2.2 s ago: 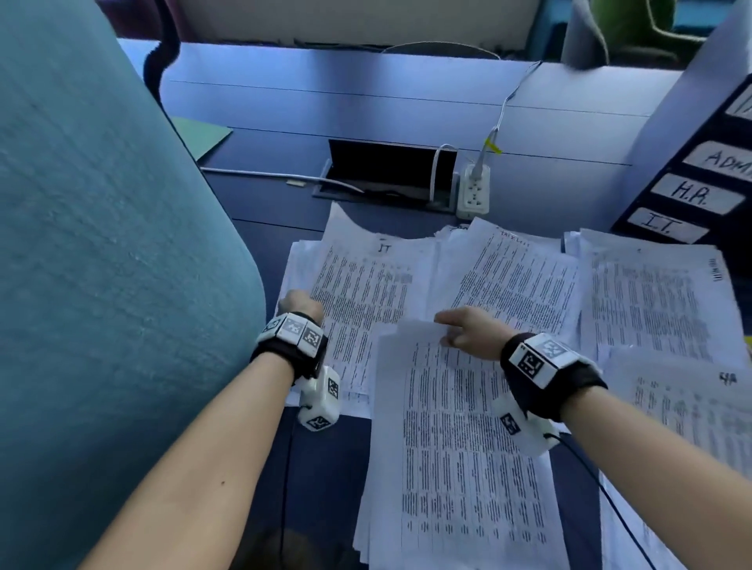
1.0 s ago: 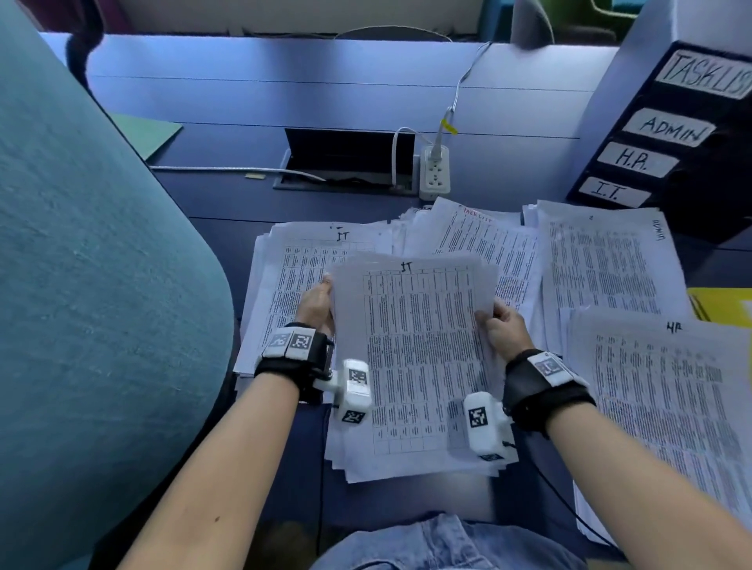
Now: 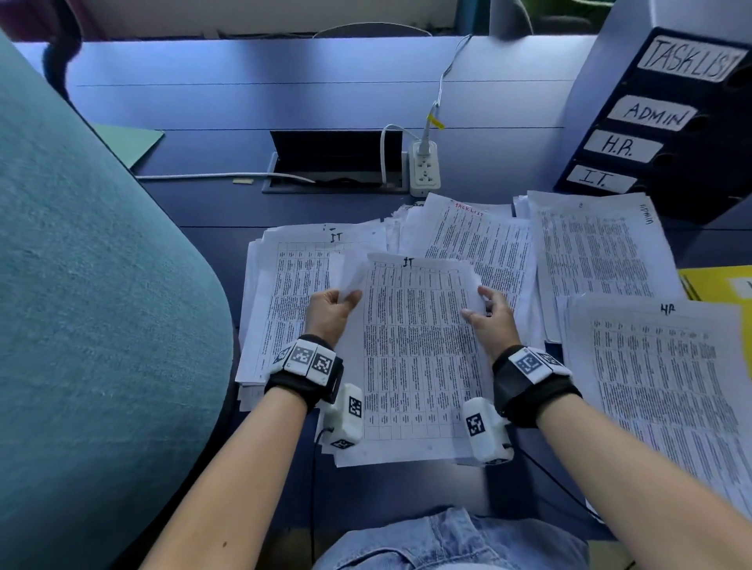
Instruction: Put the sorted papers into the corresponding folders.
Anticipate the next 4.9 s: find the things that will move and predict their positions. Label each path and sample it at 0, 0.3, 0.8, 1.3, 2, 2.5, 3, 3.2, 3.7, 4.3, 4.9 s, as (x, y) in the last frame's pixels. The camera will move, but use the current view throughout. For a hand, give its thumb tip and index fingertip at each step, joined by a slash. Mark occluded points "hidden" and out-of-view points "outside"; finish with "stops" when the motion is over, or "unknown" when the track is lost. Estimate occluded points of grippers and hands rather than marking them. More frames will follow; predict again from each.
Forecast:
bunch of mixed printed sheets: (414, 358) (406, 356) (407, 356) (407, 362) (408, 363) (408, 374) (407, 371) (407, 358) (320, 97) (342, 278) (348, 306)
left hand: (363, 291)/(360, 302) (354, 292)/(349, 296) (350, 294)/(341, 271) (349, 310)/(358, 307) (353, 286)/(340, 265) (349, 298)/(365, 302) (356, 331)/(349, 320) (348, 322)/(348, 325) (214, 58)/(201, 60) (281, 251)/(281, 264) (291, 273)/(289, 280)
right hand: (462, 310)/(477, 288) (453, 316)/(457, 314) (456, 312)/(452, 306) (448, 321)/(444, 312) (459, 322)/(459, 330) (450, 328)/(446, 304) (469, 322)/(470, 324) (467, 306)/(468, 304) (488, 295)/(480, 282) (382, 250)/(379, 252) (392, 254)/(392, 261)

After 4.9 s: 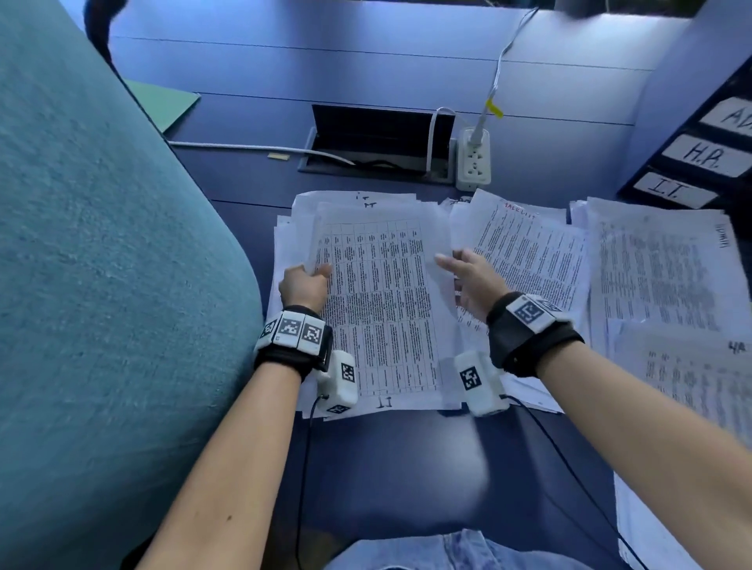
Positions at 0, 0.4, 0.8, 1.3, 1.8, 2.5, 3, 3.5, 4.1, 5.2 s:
bunch of mixed printed sheets: (382, 306) (433, 318) (499, 352) (486, 398) (474, 338) (463, 359) (455, 374) (468, 399) (479, 392) (461, 441)
printed sheet marked IT: hidden hidden hidden (525, 434) (502, 349) (489, 376) (482, 402) (489, 427) (513, 428) (479, 283)
printed sheet marked Task List: hidden hidden hidden hidden (453, 441) (441, 459) hidden hidden hidden hidden
left hand: (326, 264)/(323, 270) (380, 278)/(373, 282) (354, 231)/(371, 246) (414, 282)/(438, 328) (419, 306)/(411, 304) (415, 286)/(373, 266) (394, 282)/(392, 284) (390, 266)/(417, 288) (395, 289)/(402, 289) (413, 253)/(420, 259)
right hand: (436, 255)/(434, 262) (499, 301)/(496, 293) (537, 278)/(521, 276) (436, 346)/(427, 322) (524, 297)/(544, 295) (533, 320)/(520, 324) (511, 336)/(528, 303) (517, 335)/(506, 330) (556, 309)/(557, 317) (552, 183)/(551, 205)

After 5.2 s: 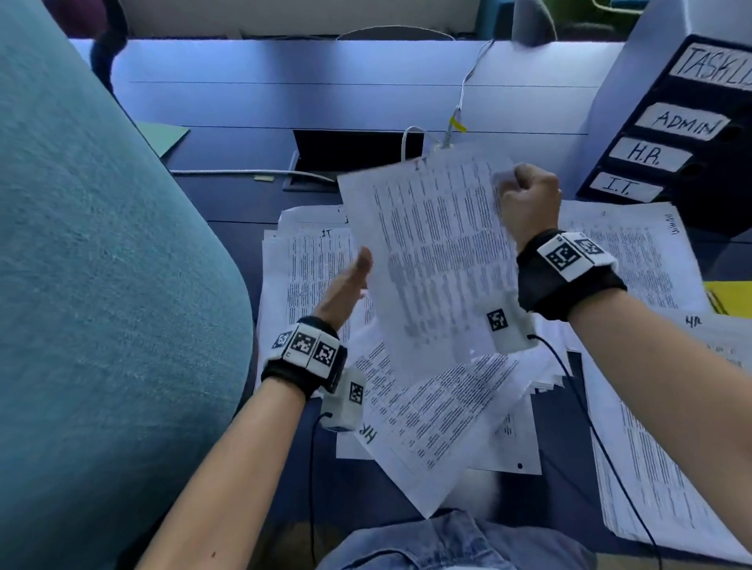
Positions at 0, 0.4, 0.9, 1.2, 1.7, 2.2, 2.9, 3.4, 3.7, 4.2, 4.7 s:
bunch of mixed printed sheets: (441, 417) (441, 417) (422, 383) (435, 377) (456, 387) (456, 275) (445, 373) (433, 382) (430, 379) (462, 388) (446, 404)
printed sheet marked IT: (435, 259) (334, 159) (302, 162) (338, 245) (351, 259) stops
left hand: (382, 244)/(394, 257) (277, 183)/(289, 203) (264, 206)/(273, 213) (297, 274)/(300, 281) (325, 259)/(321, 259) (381, 271)/(353, 270) (359, 310)/(373, 311) (362, 311)/(338, 305) (376, 316)/(374, 312) (349, 275)/(356, 271) (365, 312)/(373, 309)
right hand: (504, 181)/(504, 199) (399, 251)/(405, 231) (365, 300)/(394, 287) (371, 291)/(407, 282) (429, 298)/(423, 288) (532, 238)/(536, 225) (494, 298)/(522, 284) (470, 341)/(502, 309) (478, 342)/(507, 324) (484, 309)/(485, 304) (472, 339)/(471, 321)

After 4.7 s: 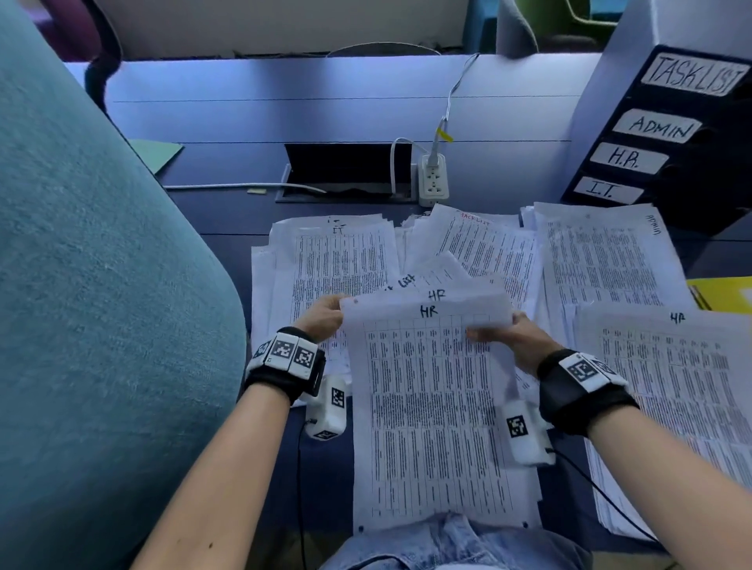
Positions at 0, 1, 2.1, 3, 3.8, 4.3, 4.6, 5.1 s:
stack of papers marked Task List: (488, 249) (488, 249) (488, 249) (488, 249) (488, 249) (464, 296) (454, 298) (451, 286)
bunch of mixed printed sheets: (437, 405) (548, 289) (726, 432) (699, 400) stops
printed sheet marked Task List: (423, 276) (489, 413) (489, 413) (510, 330) (491, 296) (484, 297) (482, 324) (500, 372)
left hand: (358, 318)/(365, 316) (499, 237)/(484, 247) (588, 357)/(572, 337) (411, 303)/(406, 300) (438, 323)/(420, 284) (438, 323)/(420, 282) (439, 325)/(418, 282) (436, 330)/(412, 288)
right hand: (461, 341)/(461, 324) (577, 259)/(588, 261) (706, 363)/(744, 330) (528, 345)/(542, 316) (516, 339)/(548, 337) (511, 313)/(524, 313) (497, 315)/(494, 295) (506, 312)/(514, 311)

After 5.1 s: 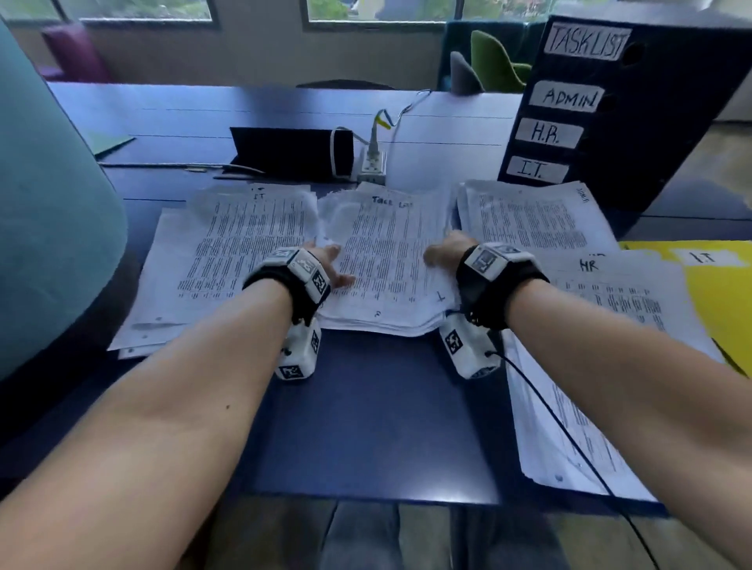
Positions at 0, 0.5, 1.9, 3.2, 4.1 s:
stack of papers marked Task List: (385, 259) (384, 258) (408, 156) (412, 124) (420, 160)
printed sheet marked Task List: (385, 261) (383, 257) (412, 163) (414, 123) (421, 160)
left hand: (355, 281)/(335, 244) (357, 282)/(327, 231) (340, 64)/(262, 14) (354, 79)/(327, 74) (345, 118)/(333, 111)
right hand: (428, 258)/(437, 259) (430, 245)/(430, 246) (507, 108)/(581, 0) (514, 93)/(513, 69) (502, 144)/(520, 118)

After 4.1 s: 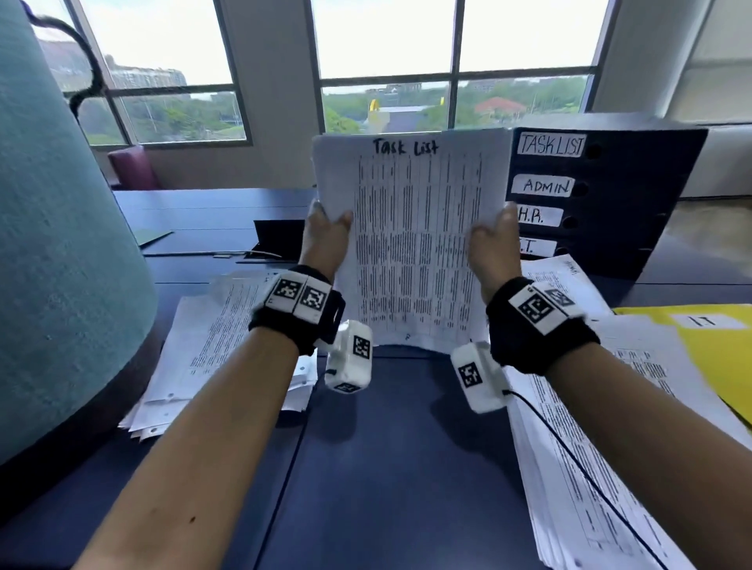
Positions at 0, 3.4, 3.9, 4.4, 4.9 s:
stack of papers marked IT: (217, 341) (243, 325) (231, 329) (223, 256) (336, 191)
stack of papers marked Task List: (414, 241) (375, 344) stops
printed sheet marked Task List: (414, 241) (376, 349) stops
left hand: (348, 211)/(339, 206) (233, 340)/(223, 341) unknown
right hand: (482, 226)/(496, 205) (293, 337)/(304, 339) (303, 328)/(303, 336) (299, 291)/(291, 272) (406, 198)/(441, 181)

